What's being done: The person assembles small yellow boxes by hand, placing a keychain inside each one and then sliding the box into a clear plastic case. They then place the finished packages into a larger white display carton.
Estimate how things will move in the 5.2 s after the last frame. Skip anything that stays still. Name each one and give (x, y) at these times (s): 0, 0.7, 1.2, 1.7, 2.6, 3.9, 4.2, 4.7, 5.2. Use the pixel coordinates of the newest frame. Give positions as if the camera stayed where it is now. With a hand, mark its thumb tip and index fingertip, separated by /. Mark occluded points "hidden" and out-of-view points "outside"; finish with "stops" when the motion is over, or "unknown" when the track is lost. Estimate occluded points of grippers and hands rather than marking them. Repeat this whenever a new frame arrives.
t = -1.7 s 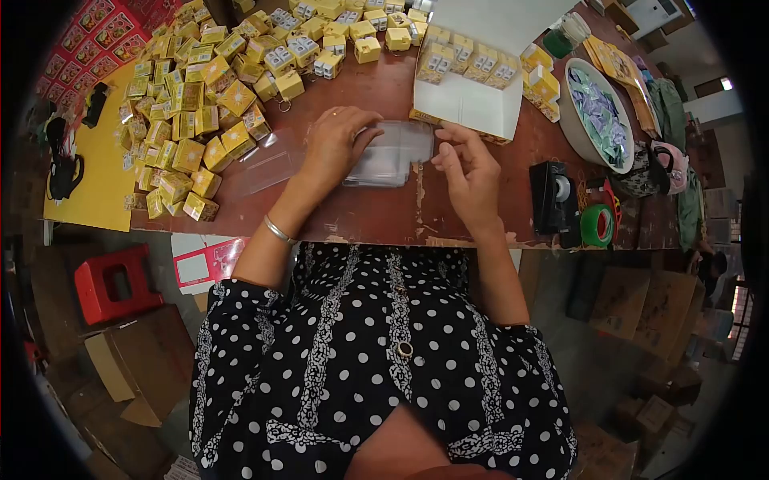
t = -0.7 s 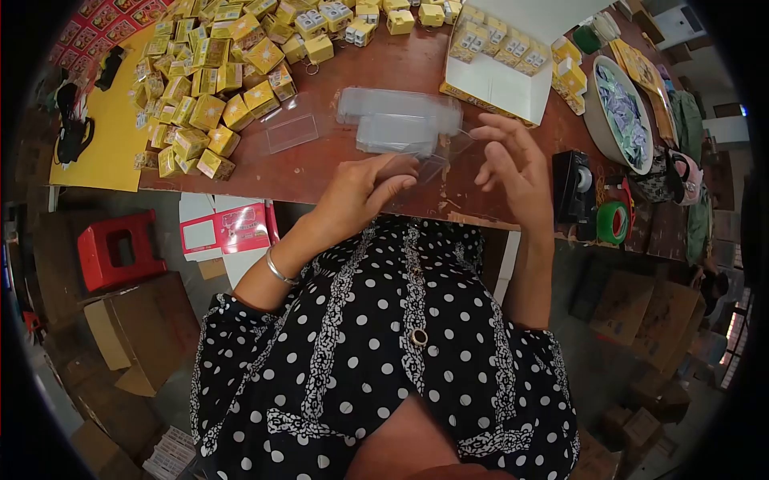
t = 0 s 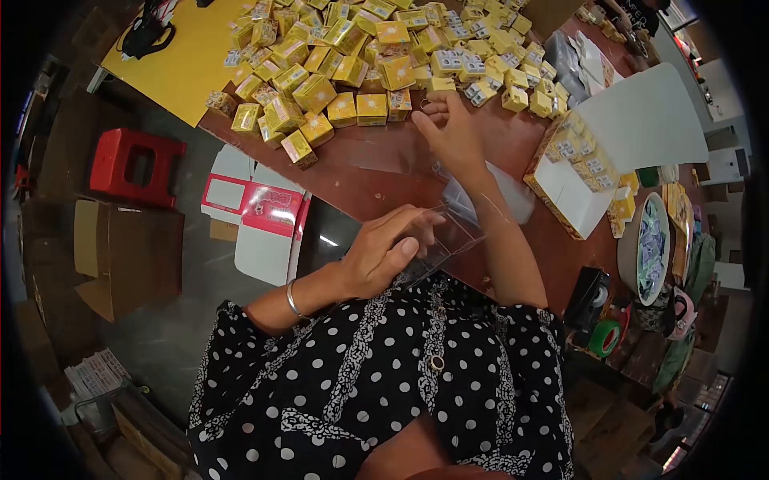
clear plastic case: (439, 238) (429, 234) (429, 228) (425, 222) (481, 259) (482, 266) (483, 262) (481, 263) (488, 267)
small yellow printed box: (398, 72) (398, 72) (398, 72) (458, 104) (535, 251) (511, 254) (517, 257) (510, 258) (498, 260)
left hand: (418, 242)/(437, 216) (404, 223)/(426, 216) (420, 240)/(424, 207) (413, 233)/(417, 201) (476, 265)/(479, 227) (486, 282)/(496, 229) (488, 280)/(495, 224) (486, 280)/(492, 230) (488, 276)/(499, 229)
right hand: (421, 112)/(429, 100) (524, 101)/(525, 98) (408, 84)/(431, 61) (468, 108)/(463, 85) (531, 262)/(548, 257) (526, 272)/(530, 252) (531, 277)/(534, 257) (524, 276)/(528, 256) (514, 272)/(520, 257)

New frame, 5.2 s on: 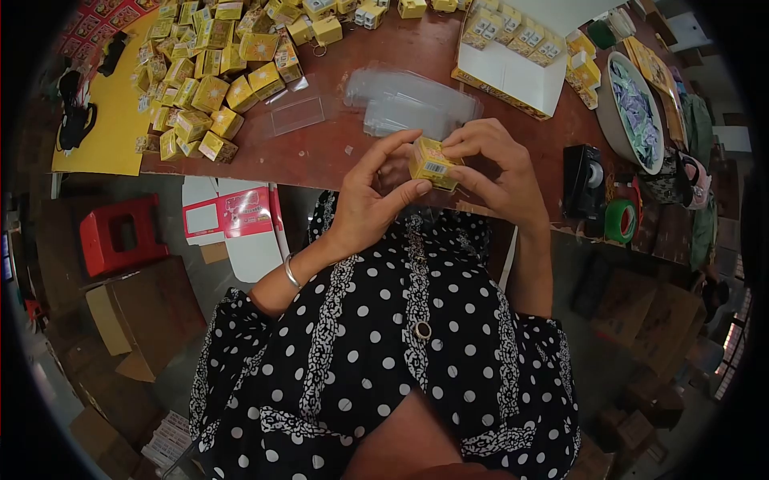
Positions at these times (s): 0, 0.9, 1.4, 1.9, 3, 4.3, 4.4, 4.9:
clear plastic case: (421, 175) (426, 188) (425, 191) (427, 199) (381, 179) (393, 183) (399, 184) (400, 184)
small yellow printed box: (435, 164) (432, 173) (432, 179) (434, 185) (368, 196) (387, 200) (393, 202) (393, 201)
yellow cube keychain: (369, 13) (369, 13) (369, 13) (369, 13) (369, 13) (505, 155) stops
left hand: (424, 186)/(415, 130) (419, 178)/(416, 148) (427, 189)/(420, 146) (425, 187)/(431, 162) (387, 204)/(386, 148) (399, 174)/(405, 147) (406, 176)/(411, 150) (410, 178)/(413, 149)
right hand: (455, 171)/(454, 151) (443, 174)/(449, 165) (444, 170)/(446, 164) (447, 177)/(449, 178) (392, 40)/(399, 23) (513, 154)/(532, 132) (498, 163)/(517, 136) (509, 164)/(527, 141)

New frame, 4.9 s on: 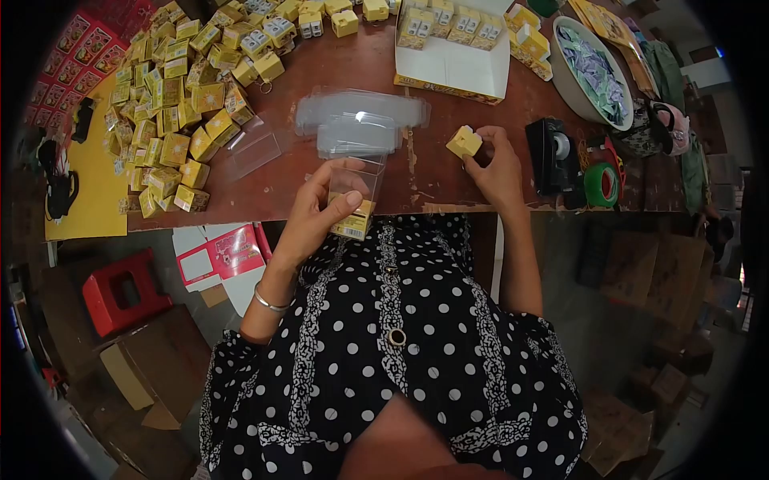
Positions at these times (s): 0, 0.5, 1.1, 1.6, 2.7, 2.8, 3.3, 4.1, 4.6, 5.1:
clear plastic case: (353, 202) (350, 202) (366, 197) (395, 181) (383, 165) (381, 164) (376, 167) (393, 243) (392, 250) (392, 251)
small yellow printed box: (351, 220) (348, 220) (363, 211) (389, 189) (369, 178) (367, 177) (365, 179) (390, 265) stops
yellow cube keychain: (464, 143) (459, 143) (488, 132) (425, 139) (387, 159) (385, 158) (381, 158) (394, 236) (393, 246) (394, 244)
left hand: (359, 194)/(361, 166) (357, 194)/(358, 165) (376, 198)/(369, 159) (407, 198)/(390, 145) (397, 185)/(373, 131) (396, 184)/(371, 129) (394, 183)/(368, 127) (383, 230)/(390, 215) (385, 237)/(386, 224) (389, 226)/(394, 216)
right hand: (468, 156)/(481, 129) (465, 155)/(471, 126) (491, 149)/(510, 115) (441, 164)/(446, 119) (430, 161)/(427, 153) (428, 160)/(424, 151) (410, 173)/(404, 163) (402, 235)/(400, 207) (408, 241)/(415, 228) (405, 223)/(411, 221)

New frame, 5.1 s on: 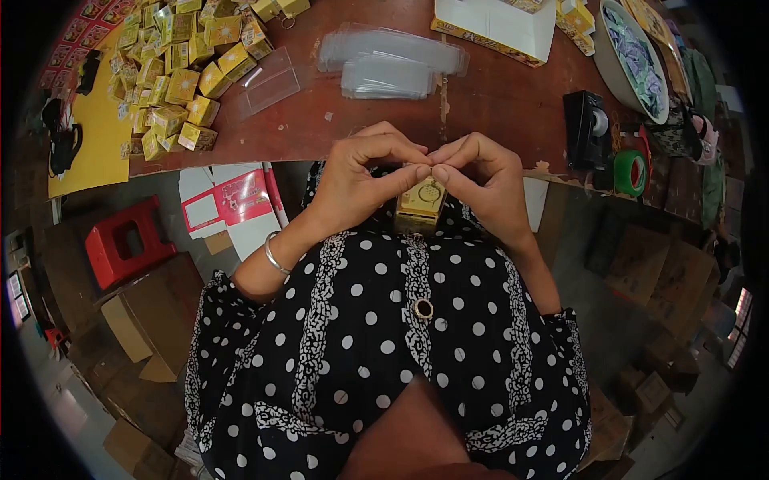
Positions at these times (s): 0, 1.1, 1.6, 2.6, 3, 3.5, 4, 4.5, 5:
clear plastic case: (421, 202) (461, 174) (459, 177) (485, 146) (481, 130) (480, 145) (473, 133) (480, 160) (483, 166)
small yellow printed box: (416, 222) (456, 199) (453, 200) (477, 174) (475, 173) (474, 172) (475, 165) (484, 159) (486, 167)
yellow cube keychain: (423, 194) (463, 165) (461, 167) (487, 137) (486, 125) (485, 135) (472, 122) (460, 156) hidden
piece of clear tape: hidden hidden (603, 150) (540, 176) (487, 153) hidden hidden hidden hidden
left hand: (420, 173)/(426, 162) (447, 181)/(457, 152) (447, 184)/(456, 153) (470, 163)/(479, 133) (469, 157)/(482, 139) (468, 164)/(483, 141) (470, 153)/(461, 113) (470, 191)/(481, 133) (472, 193)/(482, 143)
right hand: (438, 171)/(445, 170) (603, 154)/(596, 155) (610, 165)/(604, 168) (572, 176)/(569, 164) (504, 158)/(497, 145) (505, 153)/(522, 139) (472, 167)/(489, 110) (526, 166)/(549, 129) (600, 154)/(596, 160)

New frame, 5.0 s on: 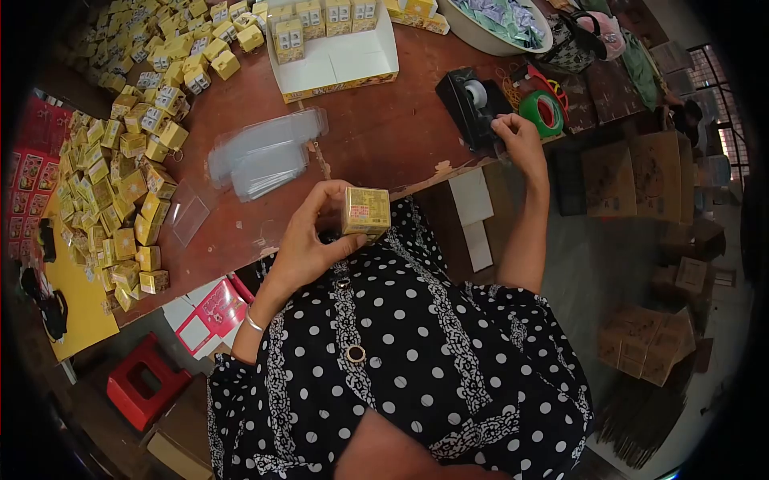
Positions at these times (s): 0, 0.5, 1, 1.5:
clear plastic case: (363, 211) (365, 212) (361, 199) (341, 189)
small yellow printed box: (367, 210) (369, 210) (364, 195) (348, 182)
piece of clear tape: hidden (498, 133) (503, 147) (356, 203)
left hand: (365, 240)/(353, 192) (367, 240)/(356, 191) (358, 231)/(342, 182) (344, 215)/(323, 175)
right hand: (495, 121)/(495, 127) (506, 137)/(501, 141) (516, 140)/(512, 139) (374, 203)/(367, 191)

